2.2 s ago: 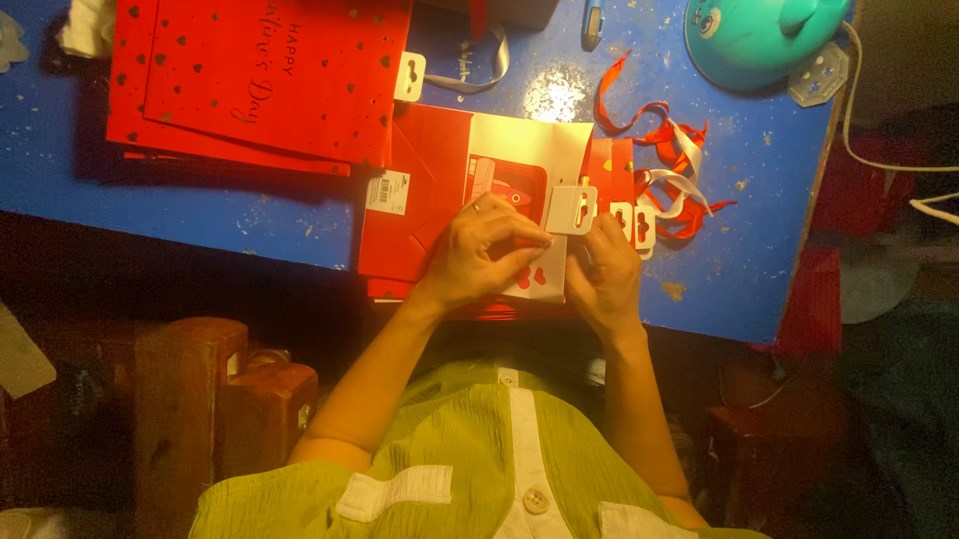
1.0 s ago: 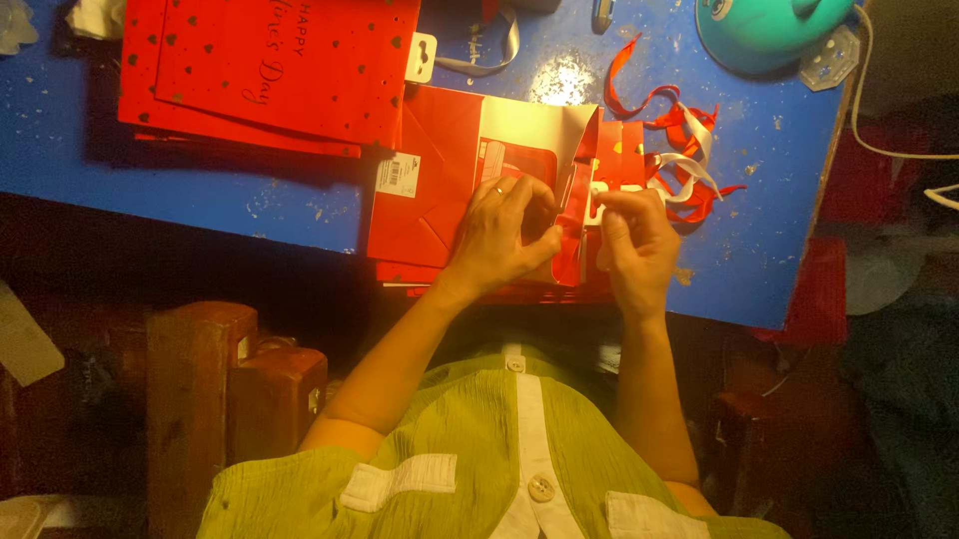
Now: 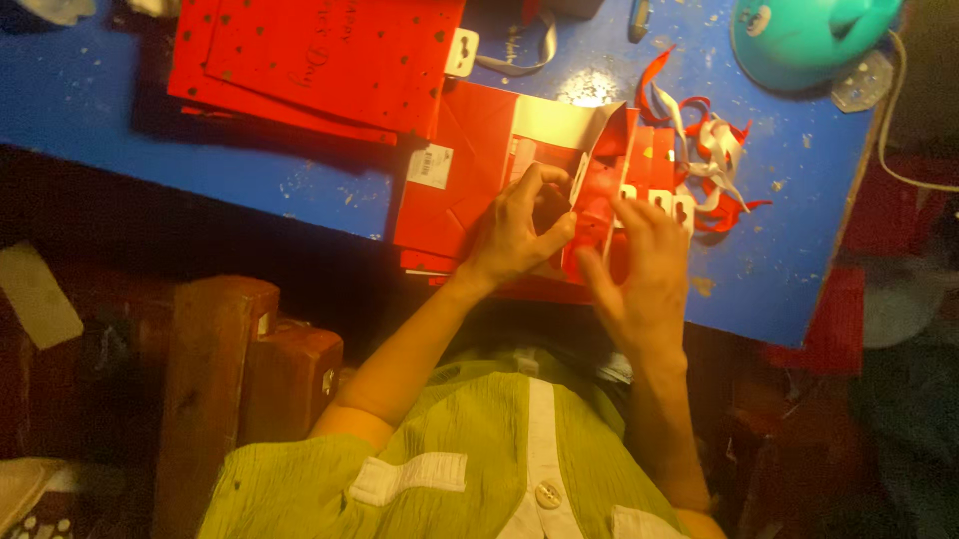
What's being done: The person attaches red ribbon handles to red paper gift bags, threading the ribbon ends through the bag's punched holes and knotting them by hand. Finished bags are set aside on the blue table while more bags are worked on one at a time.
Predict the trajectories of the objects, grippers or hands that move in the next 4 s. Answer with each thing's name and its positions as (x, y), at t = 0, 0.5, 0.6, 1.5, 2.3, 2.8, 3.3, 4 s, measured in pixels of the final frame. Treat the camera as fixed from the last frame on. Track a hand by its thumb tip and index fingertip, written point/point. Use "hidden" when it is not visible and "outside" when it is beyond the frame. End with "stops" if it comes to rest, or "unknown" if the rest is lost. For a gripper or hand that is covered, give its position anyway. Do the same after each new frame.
red and white gift bag with fish picture: (506, 180) (606, 188) (634, 163) (308, 56) stops
red Valentine's gift bag with small hearts: hidden hidden hidden (513, 193) (505, 194) (506, 197) (502, 211) (492, 207)
red satin ribbon handle: hidden hidden hidden hidden hidden (579, 203) (566, 208) (554, 235)
left hand: (570, 217)/(563, 184) (619, 254)/(625, 236) (619, 296)/(628, 285) (588, 214)/(588, 180) (586, 211)/(573, 205) (572, 209)/(565, 211) (566, 228)/(560, 204) (565, 206)/(565, 199)
right hand: (583, 252)/(618, 199) (692, 259)/(723, 210) (707, 250)/(750, 196) (636, 204)/(638, 172) (623, 216)/(624, 202) (602, 208)/(614, 166) (589, 201)/(594, 198) (591, 219)/(596, 202)

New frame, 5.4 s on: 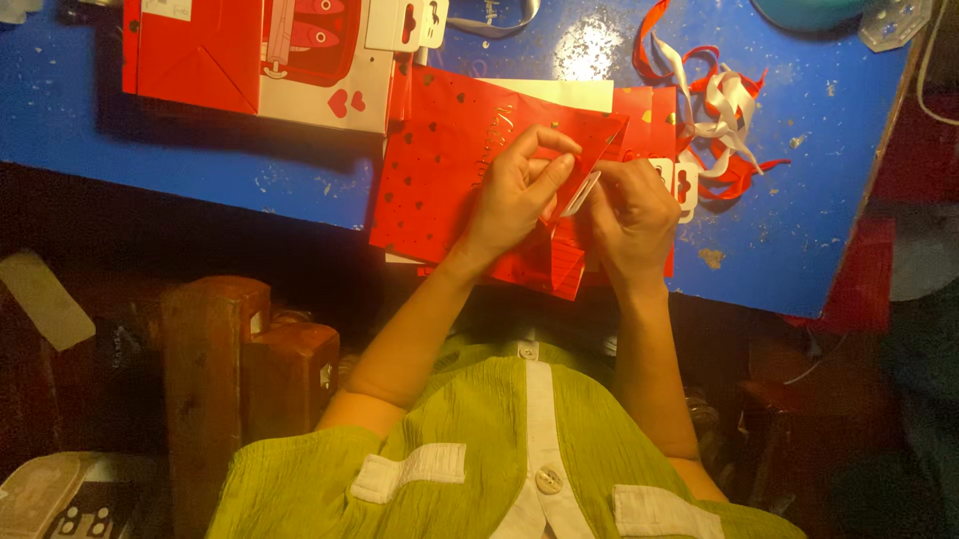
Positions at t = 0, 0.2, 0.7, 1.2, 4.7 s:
red satin ribbon handle: (550, 213) (552, 216) (551, 212) (551, 216) (522, 202)
right hand: (595, 185)/(599, 171) (588, 186)/(595, 172) (582, 183)/(593, 169) (590, 189)/(593, 171) (585, 206)/(594, 184)

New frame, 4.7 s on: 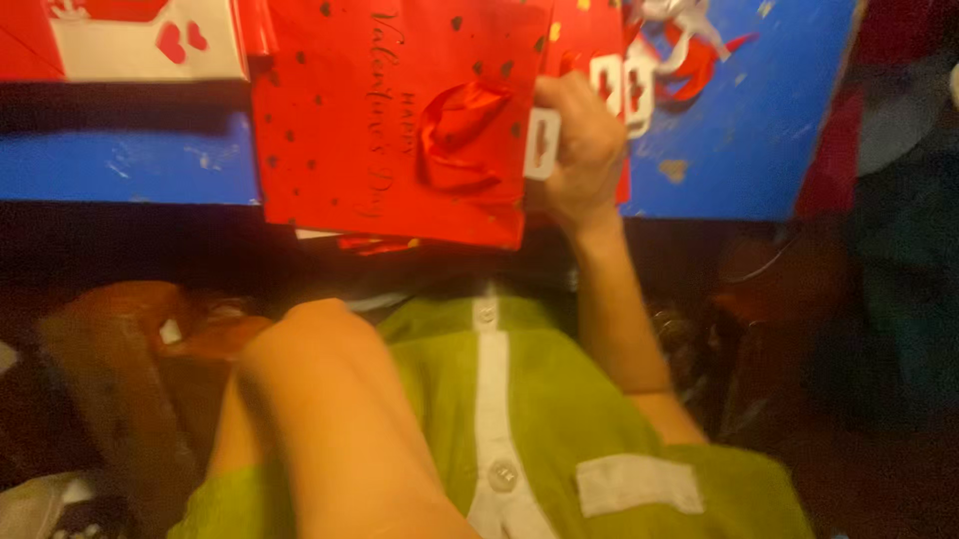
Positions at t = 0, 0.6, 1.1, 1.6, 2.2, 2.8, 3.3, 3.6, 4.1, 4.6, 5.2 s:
red satin ribbon handle: (457, 135) (468, 134) (494, 156) (492, 164) (488, 166) (483, 171) (488, 159) (484, 154) (477, 144) stops

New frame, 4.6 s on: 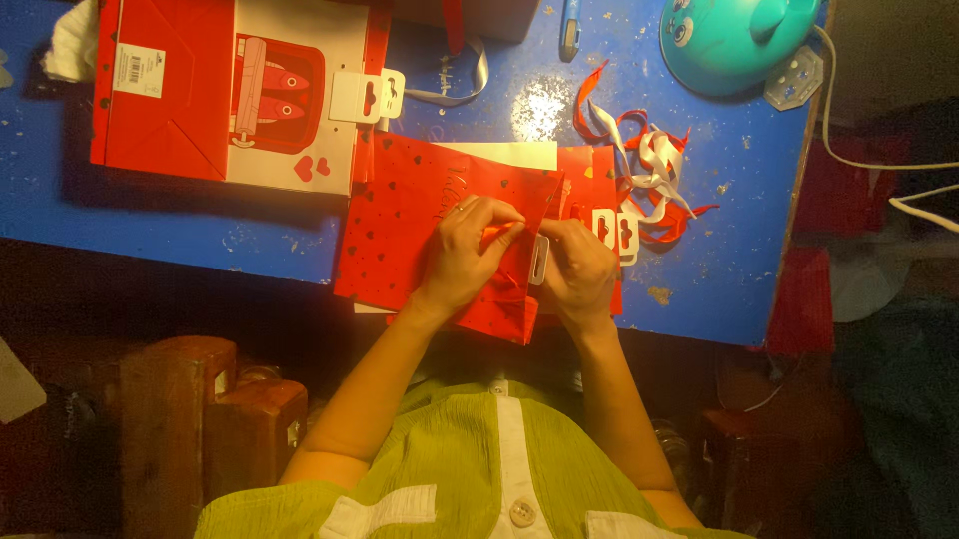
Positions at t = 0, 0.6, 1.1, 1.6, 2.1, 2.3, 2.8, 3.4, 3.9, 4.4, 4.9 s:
red Valentine's gift bag with small hearts: (447, 237) (449, 236) (448, 234) (451, 230) (463, 222) (472, 211) stops
red satin ribbon handle: (502, 252) (500, 252) (501, 252) (473, 257) (397, 217) (397, 217) (405, 209) (410, 213) (410, 222) (421, 228) (430, 234)
left hand: (520, 226)/(514, 217) (516, 225)/(510, 217) (523, 226)/(519, 219) (458, 194)/(446, 170) (509, 266)/(508, 229) (506, 251)/(512, 230) (547, 263)/(509, 240) (529, 248)/(515, 242) (528, 249)/(516, 247) stops
right hand: (541, 241)/(543, 227) (544, 236)/(545, 219) (543, 233)/(546, 225) (555, 235)/(545, 217) (583, 211)/(575, 192) (592, 221)/(573, 198) (551, 268)/(546, 239) (541, 253)/(542, 242) (545, 255)/(548, 241) stops

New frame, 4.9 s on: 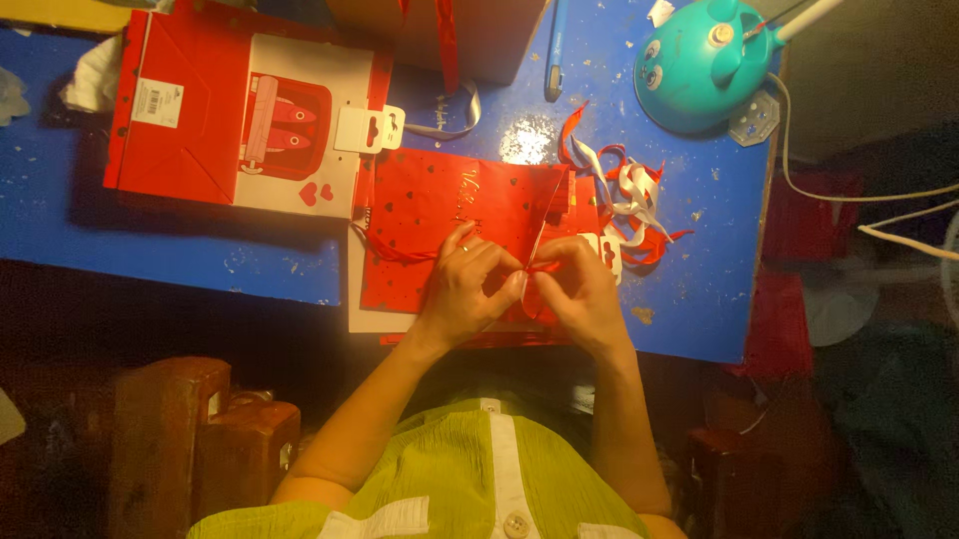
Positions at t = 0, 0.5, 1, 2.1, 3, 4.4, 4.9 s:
red satin ribbon handle: (426, 258) (428, 260) (433, 255) (438, 255) (535, 277) (536, 276) (544, 277)

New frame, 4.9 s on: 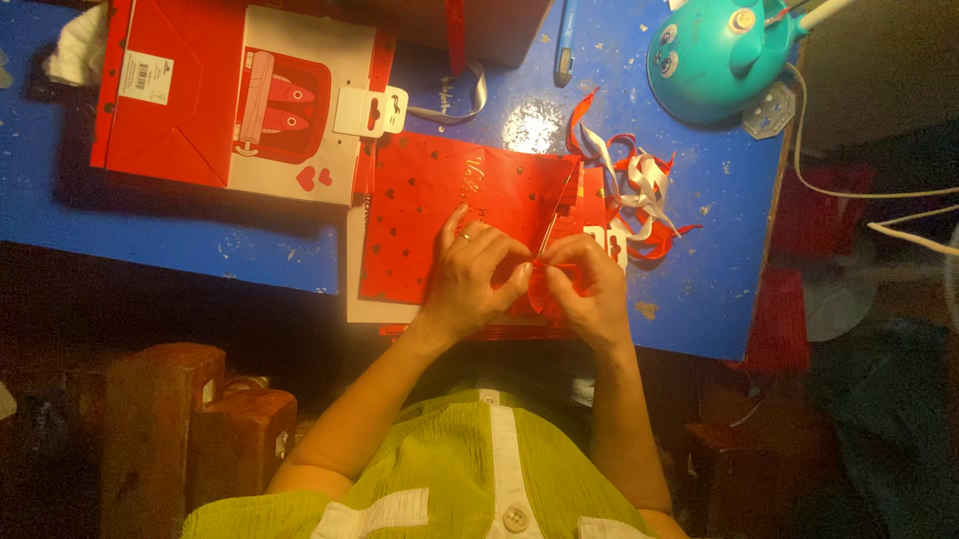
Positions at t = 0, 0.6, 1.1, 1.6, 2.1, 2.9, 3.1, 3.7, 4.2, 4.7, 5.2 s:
red Valentine's gift bag with small hearts: (468, 223) (468, 222) (468, 224) (468, 224) (469, 224) (468, 222) (468, 222) (473, 223) (478, 234) (490, 209) (462, 213)
red satin ribbon handle: (547, 269) (547, 265) (552, 271) hidden hidden hidden (590, 258) (621, 153) stops
left hand: (527, 266)/(521, 255) (529, 267)/(521, 257) (528, 268)/(527, 262) (525, 266)/(525, 255) (527, 264)/(520, 259) (541, 273)/(514, 258) (528, 263)/(511, 260) (522, 260)/(511, 259) (519, 275)/(515, 266) (570, 255)/(571, 238) (541, 218)/(545, 184)
right hand: (547, 270)/(551, 261) (541, 272)/(548, 259) (546, 271)/(553, 261) (547, 271)/(547, 262) (548, 274)/(547, 264) (554, 282)/(541, 261) (600, 250)/(593, 239) (624, 205)/(629, 176) (578, 257)/(567, 247) (606, 218)/(606, 189) (554, 222)/(550, 196)

